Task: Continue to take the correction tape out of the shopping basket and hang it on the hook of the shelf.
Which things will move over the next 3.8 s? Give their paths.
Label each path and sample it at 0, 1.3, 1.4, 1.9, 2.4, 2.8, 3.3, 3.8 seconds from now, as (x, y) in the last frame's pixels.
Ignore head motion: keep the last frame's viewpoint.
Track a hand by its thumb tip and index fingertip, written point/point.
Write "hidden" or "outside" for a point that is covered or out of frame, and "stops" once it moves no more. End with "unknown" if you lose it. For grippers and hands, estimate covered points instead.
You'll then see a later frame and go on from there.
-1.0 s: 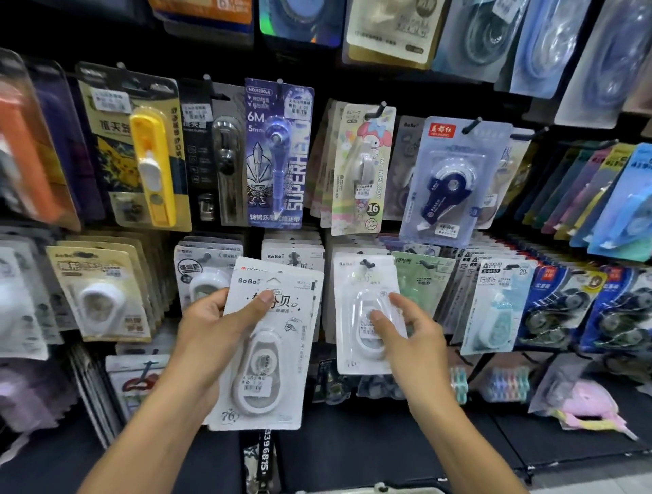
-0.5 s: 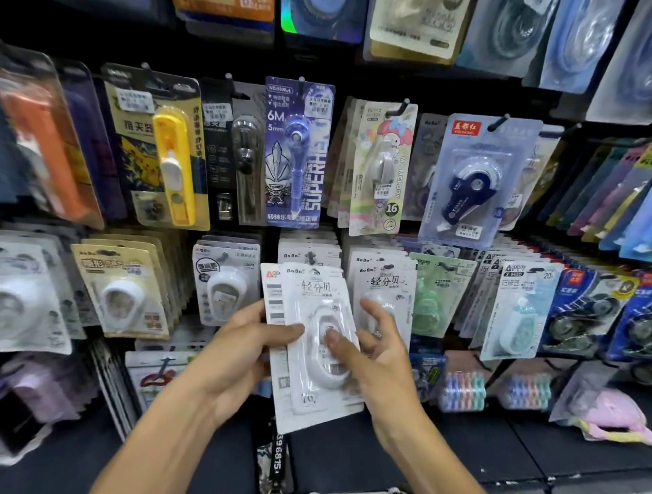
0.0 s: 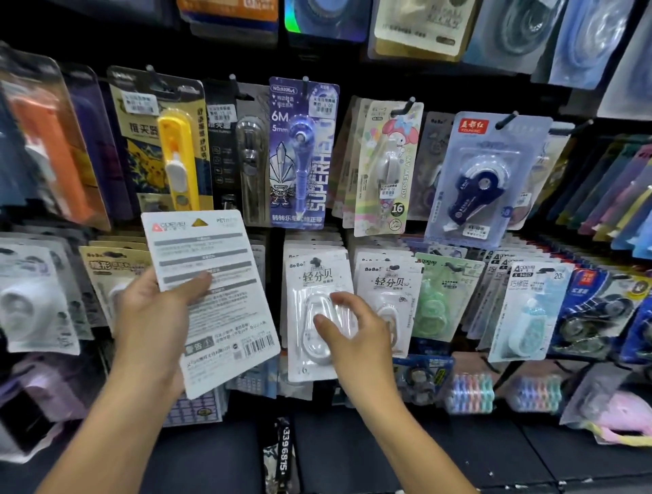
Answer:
white correction tape pack: (320, 314) (313, 300) stops
pink correction tape pack: (212, 300) (449, 331) (464, 337) (465, 327) (437, 297) stops
left hand: (213, 277)/(215, 256) (327, 327)/(315, 277) (332, 331)/(324, 281) (334, 342)/(329, 291) outside outside outside outside
right hand: (316, 314)/(324, 293) (474, 317)/(489, 292) (488, 318)/(499, 294) (492, 306)/(488, 293) outside outside outside outside

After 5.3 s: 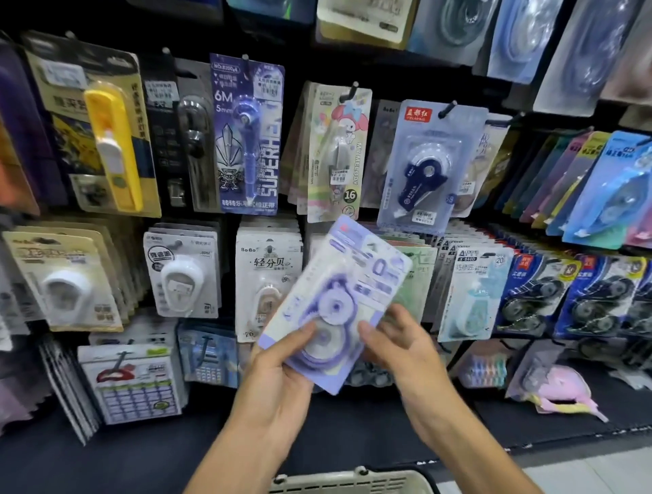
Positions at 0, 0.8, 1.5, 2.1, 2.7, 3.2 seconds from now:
purple correction tape pack: (335, 304) (398, 293) (391, 294) stops
left hand: (320, 330)/(319, 294) (281, 340)/(292, 284) (191, 318)/(186, 275) (13, 325)/(17, 287) outside (46, 313)/outside
right hand: (353, 324)/(361, 301) (398, 305)/(408, 277) (281, 346)/(280, 308) (63, 353)/(26, 296) (71, 348)/(37, 289) (281, 335)/(270, 289)

